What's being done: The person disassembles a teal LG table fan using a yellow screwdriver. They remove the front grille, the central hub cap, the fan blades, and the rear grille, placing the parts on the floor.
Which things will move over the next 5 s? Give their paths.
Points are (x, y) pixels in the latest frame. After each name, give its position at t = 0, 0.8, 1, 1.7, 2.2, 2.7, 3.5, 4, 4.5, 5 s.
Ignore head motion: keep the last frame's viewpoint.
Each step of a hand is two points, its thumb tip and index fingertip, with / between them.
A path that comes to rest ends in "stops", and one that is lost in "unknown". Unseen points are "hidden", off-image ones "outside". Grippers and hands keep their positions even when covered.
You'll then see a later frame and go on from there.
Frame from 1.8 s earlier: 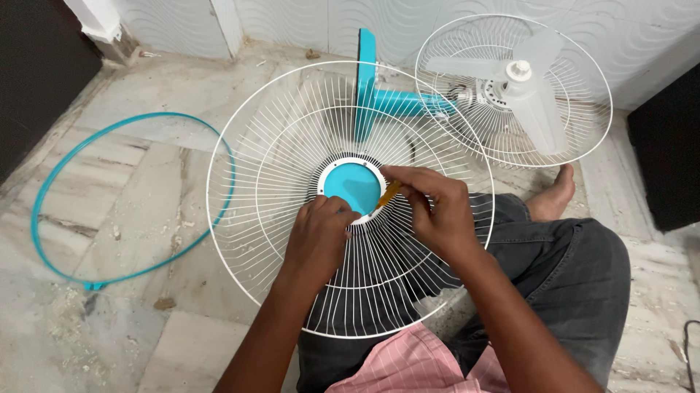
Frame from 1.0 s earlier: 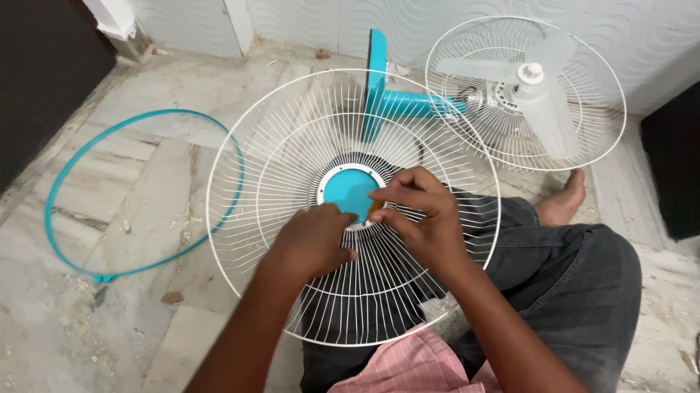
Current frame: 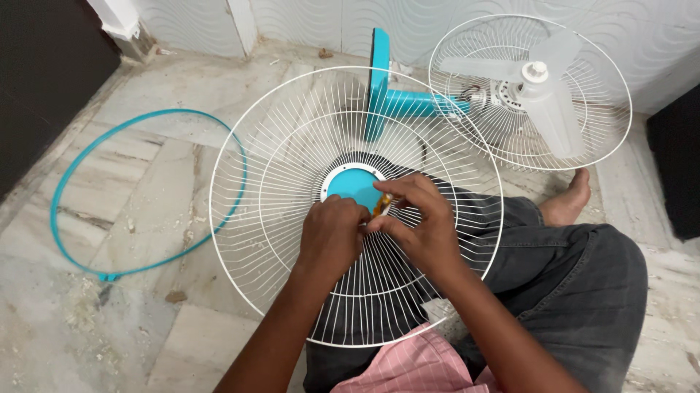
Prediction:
white wire front grille: (355, 199) (355, 199) (356, 202) (357, 203) (361, 202) (364, 204) (363, 199) (372, 210) stops
round teal hub cap: (354, 188) (355, 189) (354, 190) (357, 198) (359, 199) (362, 201) (366, 197) (387, 206) stops
yellow screwdriver: (381, 206) (401, 191) (383, 197) (358, 231) (359, 235) (361, 237) (364, 230) (399, 205) (435, 178) (421, 162)
left hand: (365, 225)/(366, 221) (370, 218)/(365, 221) (365, 218)/(362, 215) (180, 201)/(172, 195) (217, 278)/(216, 273) (217, 282)/(218, 278) (240, 189)/(248, 175) (379, 213)/(391, 186) (402, 241)/(396, 172) (403, 251)/(394, 180)
right hand: (371, 221)/(375, 186) (399, 191)/(397, 176) (383, 206)/(380, 191) (363, 235)/(358, 227) (363, 239)/(357, 231) (365, 240)/(361, 234) (369, 236)/(366, 225) (371, 252)/(377, 249) (427, 178)/(435, 167) (413, 165)/(429, 143)

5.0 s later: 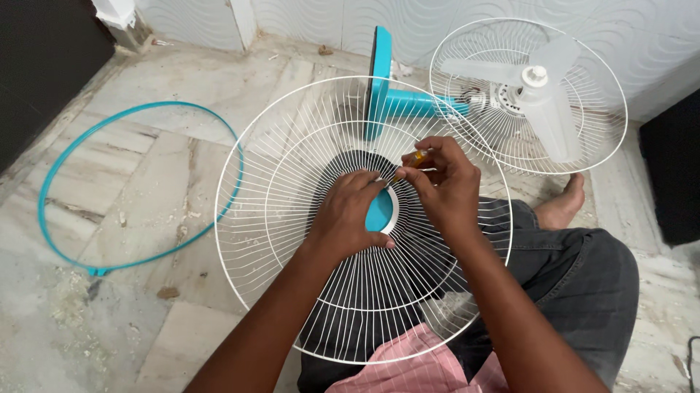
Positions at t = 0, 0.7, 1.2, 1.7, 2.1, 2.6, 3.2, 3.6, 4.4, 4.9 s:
yellow screwdriver: (409, 165) (410, 166) (411, 167) (409, 168) (397, 173) (393, 180) (395, 177) stops
right hand: (401, 168)/(418, 146) (403, 168)/(420, 149) (403, 171)/(418, 152) (399, 174)/(416, 153) (388, 175)/(398, 158) (407, 173)/(391, 154) (403, 170)/(395, 146) (403, 168)/(402, 145) (399, 170)/(393, 154) (404, 170)/(404, 142)

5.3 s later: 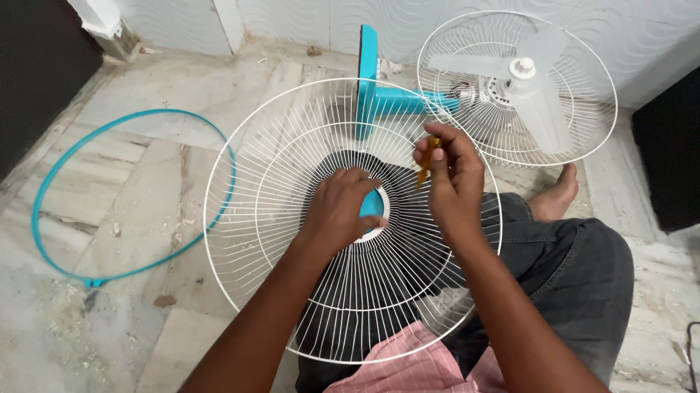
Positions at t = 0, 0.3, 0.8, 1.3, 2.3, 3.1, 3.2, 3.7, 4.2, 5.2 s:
white wire front grille: (354, 214) (352, 211) (354, 210) (352, 209) (349, 207) (350, 203) (348, 204) (343, 212) (333, 215) (374, 208)
round teal hub cap: (371, 204) (371, 219) (373, 215) (354, 204) (354, 196) (354, 192) (353, 192) (348, 196) (341, 200) (172, 234)
yellow screwdriver: (427, 159) (415, 165) (401, 177) (372, 193) (327, 227) (330, 222) (338, 219) (338, 229) (331, 229) (361, 218)
left hand: (388, 229)/(379, 183) (383, 195)/(380, 188) (377, 180)/(381, 174) (346, 172)/(343, 167) (198, 280)/(195, 278) (199, 233)/(192, 230) (235, 221)/(232, 219) (309, 215)/(307, 205) (304, 213)/(301, 197) (147, 258)/(131, 250)
right hand: (430, 149)/(424, 128) (416, 170)/(403, 160) (405, 181)/(393, 169) (373, 196)/(364, 186) (328, 234)/(311, 226) (330, 232)/(316, 215) (326, 233)/(325, 198) (321, 242)/(323, 219) (310, 244)/(317, 221) (342, 231)/(353, 212)

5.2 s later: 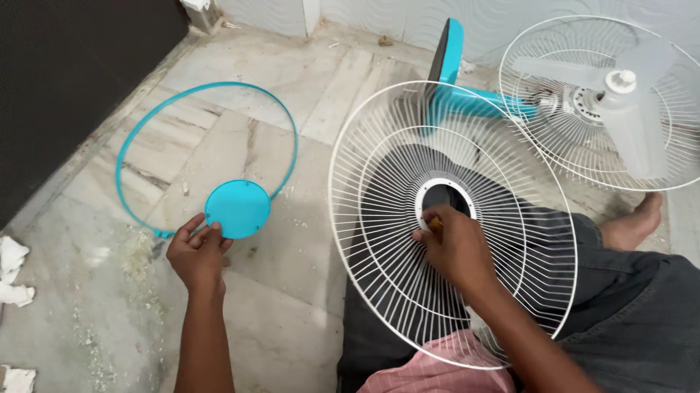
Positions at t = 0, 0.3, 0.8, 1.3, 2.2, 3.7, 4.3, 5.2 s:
white wire front grille: (450, 216) (456, 223) (455, 224) (436, 221) (390, 139) (266, 115) (236, 129) (208, 134)
round teal hub cap: (237, 209) (215, 203) (196, 198) (192, 193) stops
yellow screwdriver: (434, 224) (435, 229) (435, 229) (426, 228) (514, 201) (362, 121) (344, 131) (405, 102)
left hand: (218, 227)/(204, 217) (203, 222)/(187, 218) (193, 212)/(184, 213) (296, 184)/(344, 195) (314, 215)/(313, 170) (251, 167)/(229, 147) (252, 156)/(233, 148) (366, 84)/(352, 81)
right hand: (413, 233)/(425, 216) (415, 239)/(426, 224) (415, 238)/(427, 222) (410, 240)/(420, 223) (512, 175)/(493, 162) (347, 127)/(361, 112) (331, 138)/(340, 124) (390, 98)/(390, 85)

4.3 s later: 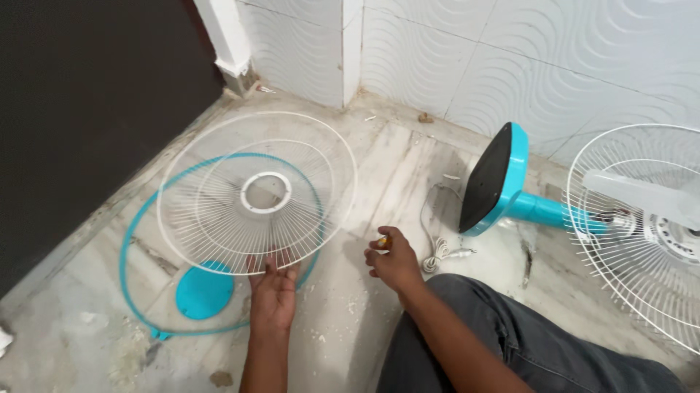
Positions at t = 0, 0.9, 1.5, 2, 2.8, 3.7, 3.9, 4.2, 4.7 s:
white wire front grille: (262, 192) (234, 195) stops
yellow screwdriver: (383, 241) (469, 244) (695, 304) outside outside outside outside stops
teal table fan with blades and rear grille: (632, 227) (632, 227) (632, 227) (634, 238) (638, 291) (611, 280) stops
white blade lock nut: outside outside outside outside outside (690, 300) (685, 306) (686, 306) (693, 307)
left hand: (275, 263)/(255, 248) (422, 224)/(402, 203) (620, 245)/(579, 228) (609, 285)/(583, 249) (569, 306)/(557, 254) outside outside outside outside
right hand: (367, 251)/(378, 231) (451, 238)/(450, 221) (657, 295)/(682, 279) (685, 364)/(687, 342) outside outside (696, 312)/outside outside outside

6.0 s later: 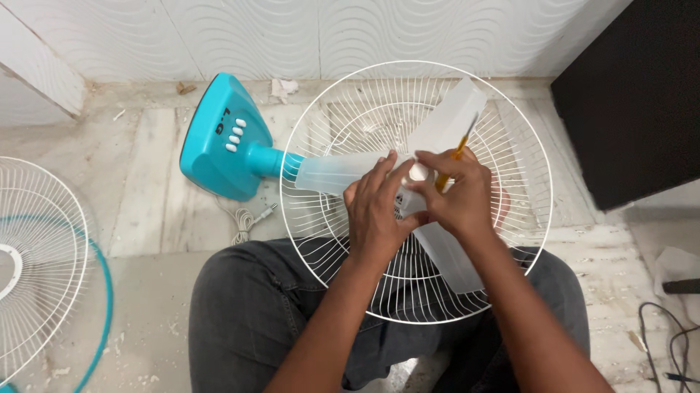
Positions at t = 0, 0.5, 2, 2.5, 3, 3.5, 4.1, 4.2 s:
yellow screwdriver: (456, 153) (449, 174) (475, 183) (472, 183) (474, 183) (467, 183) (465, 193) (466, 194)
left hand: (433, 220)/(408, 163) (432, 221)/(407, 162) (436, 223)/(404, 169) (434, 225)/(403, 165) (435, 224)/(403, 168) (433, 223)/(401, 163) (426, 198)/(408, 162) (426, 198)/(407, 163)
right hand: (410, 185)/(421, 154) (420, 188)/(447, 163) (449, 196)/(470, 171) (445, 196)/(466, 174) (445, 194)/(469, 172) (418, 190)/(460, 173) (432, 195)/(456, 189) (435, 195)/(458, 188)

